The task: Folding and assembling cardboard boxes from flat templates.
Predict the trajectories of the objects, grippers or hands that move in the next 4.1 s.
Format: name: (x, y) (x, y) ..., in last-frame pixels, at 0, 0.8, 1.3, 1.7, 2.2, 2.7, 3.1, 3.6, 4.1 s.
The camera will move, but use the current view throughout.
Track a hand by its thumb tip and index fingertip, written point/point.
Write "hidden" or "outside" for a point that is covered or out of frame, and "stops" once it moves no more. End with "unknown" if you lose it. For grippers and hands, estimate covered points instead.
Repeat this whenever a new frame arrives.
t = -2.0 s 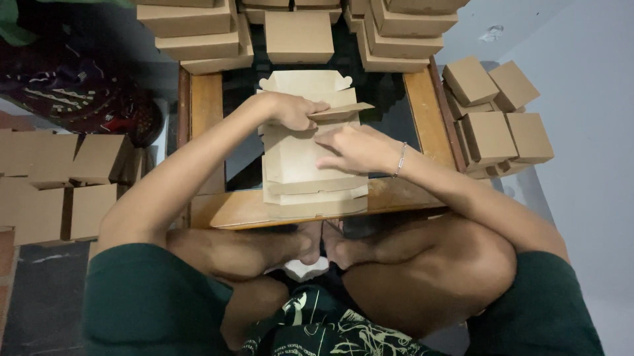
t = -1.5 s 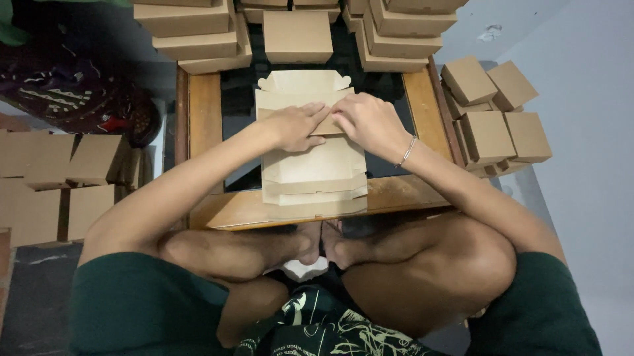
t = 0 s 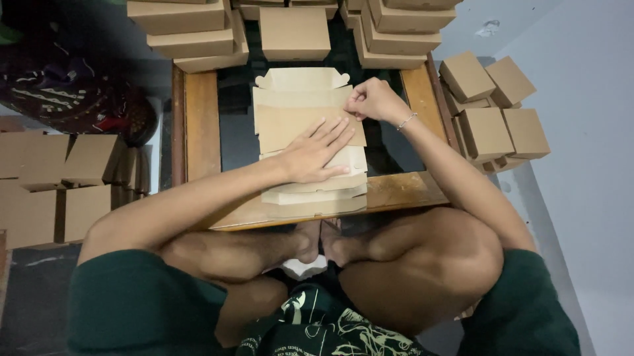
flat brown cardboard box template: (310, 145) (309, 148) (310, 149) (313, 148) (315, 153) (316, 157) (315, 155) stops
left hand: (348, 170)/(352, 129) (345, 177)/(354, 137) (346, 178)/(354, 137) (347, 178)/(353, 139) (339, 135)/(344, 140) (314, 109)/(320, 121) (310, 114)/(316, 122) (303, 124)/(311, 116) (331, 134)/(339, 113)
right hand: (351, 110)/(351, 109) (336, 112)/(340, 107) (318, 113)/(319, 110) (306, 111)/(310, 109) (305, 110)/(307, 112) (327, 116)/(333, 116) (347, 121)/(356, 119) (355, 118)/(364, 117) (352, 116)/(364, 116)

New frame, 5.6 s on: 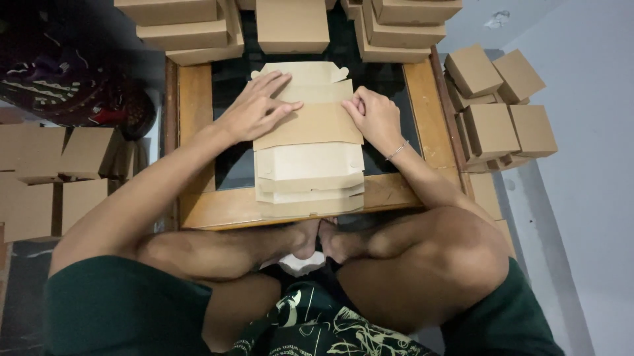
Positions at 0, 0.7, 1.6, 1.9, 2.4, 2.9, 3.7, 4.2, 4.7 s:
flat brown cardboard box template: (308, 144) (310, 143) (318, 135) (317, 144) (314, 146) (316, 161) (323, 122) (327, 119) (323, 125)
left hand: (289, 107)/(299, 108) (293, 119)/(280, 114) (337, 108)/(330, 104) (351, 121)/(332, 108) (352, 122)/(349, 112) (345, 135)/(344, 123) (330, 85)/(324, 79) (352, 108)/(351, 103) (373, 168)/(398, 135)
right hand: (346, 105)/(359, 109) (347, 101)/(360, 110) (359, 95)/(365, 100) (358, 102)/(363, 107) (362, 113)/(368, 116) (360, 132)/(360, 123) (365, 82)/(363, 86) (356, 83)/(357, 88) (349, 88)/(353, 89)

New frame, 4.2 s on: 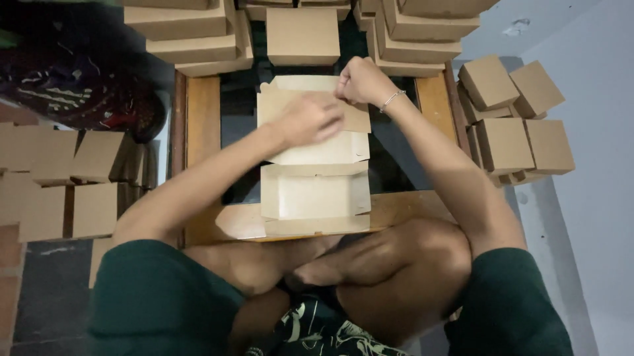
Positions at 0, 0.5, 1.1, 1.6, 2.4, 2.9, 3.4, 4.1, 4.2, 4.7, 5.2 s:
flat brown cardboard box template: (314, 131) (311, 136) (304, 131) (303, 131) (303, 130) (299, 129) (299, 131) (302, 126) stops
left hand: (338, 121)/(336, 115) (360, 179)/(385, 145) (354, 175)/(376, 139) (352, 167)/(367, 135) (347, 159)/(356, 128) (343, 160)/(356, 140) (343, 162)/(354, 143) (346, 157)/(359, 138) stops
right hand: (343, 93)/(344, 99) (335, 99)/(340, 99) (299, 86)/(306, 88) (303, 92)/(316, 85) (341, 90)/(341, 96) (333, 84)/(331, 92) (302, 84)/(300, 93) (309, 85)/(308, 89) (315, 85)/(315, 91) (338, 88)/(338, 91) (330, 88)/(331, 92)

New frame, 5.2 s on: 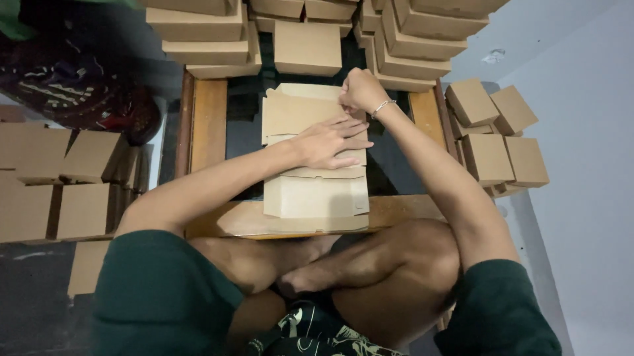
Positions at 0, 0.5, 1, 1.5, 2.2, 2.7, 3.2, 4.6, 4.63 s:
left hand: (359, 163)/(370, 145) (363, 170)/(368, 153) (369, 168)/(369, 146) (342, 153)/(348, 125) (322, 149)/(322, 127) (323, 133)/(330, 118) (317, 100)/(329, 97) (317, 104)/(325, 104) (315, 104)/(322, 104)
right hand: (343, 100)/(344, 104) (317, 97)/(316, 103) (322, 98)/(321, 104) (353, 102)/(351, 108) (326, 127)/(325, 126) (310, 159)/(316, 156) (311, 146)/(316, 143) (304, 146)/(310, 139) (303, 147)/(309, 137)

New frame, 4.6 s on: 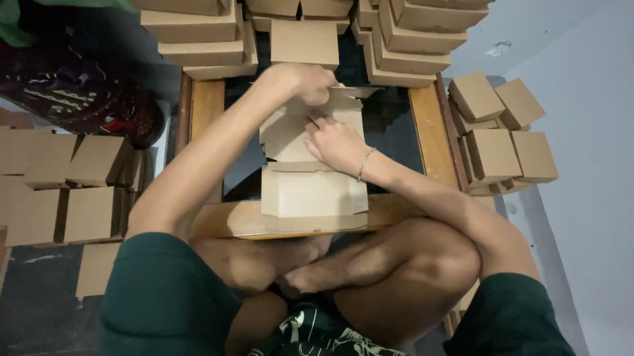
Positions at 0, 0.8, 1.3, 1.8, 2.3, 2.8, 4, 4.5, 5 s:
left hand: (319, 96)/(326, 96) (325, 126)/(343, 121) (334, 134)/(353, 107) (350, 140)/(346, 114) (349, 145)/(346, 124) (338, 143)/(357, 126) (349, 145)/(369, 121) (355, 157)/(359, 120) (358, 174)/(359, 129)
right hand: (305, 140)/(311, 130) (298, 149)/(304, 125) (294, 152)/(315, 153) (297, 156)/(305, 133) (296, 188)/(292, 172) (298, 189)/(294, 176) (305, 180)/(308, 172) (348, 97)/(348, 96) (347, 99)/(351, 100)

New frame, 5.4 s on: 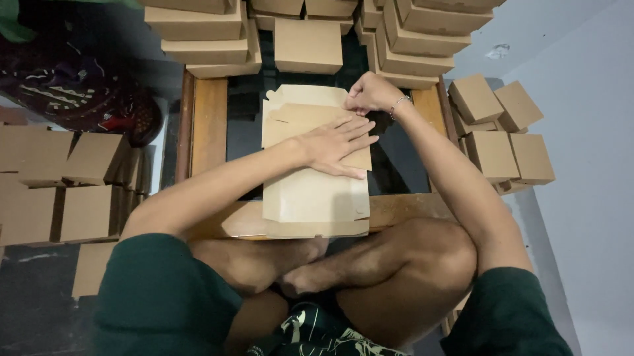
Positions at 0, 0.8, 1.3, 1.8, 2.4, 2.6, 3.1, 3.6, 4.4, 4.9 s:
left hand: (362, 177)/(376, 137) (357, 185)/(376, 141) (353, 186)/(373, 140) (354, 183)/(371, 138) (356, 180)/(372, 134) (359, 180)/(375, 133) (360, 181)/(374, 135) (360, 181)/(371, 138) (364, 172)/(375, 139) (353, 138)/(353, 140)
right hand: (346, 108)/(350, 104) (338, 109)/(344, 107) (330, 109)/(334, 107) (317, 105)/(320, 105) (314, 105)/(318, 105) (312, 105)/(317, 105) (307, 104)/(315, 106) (303, 105)/(310, 103) (299, 103)/(305, 101) (306, 104)/(314, 103)

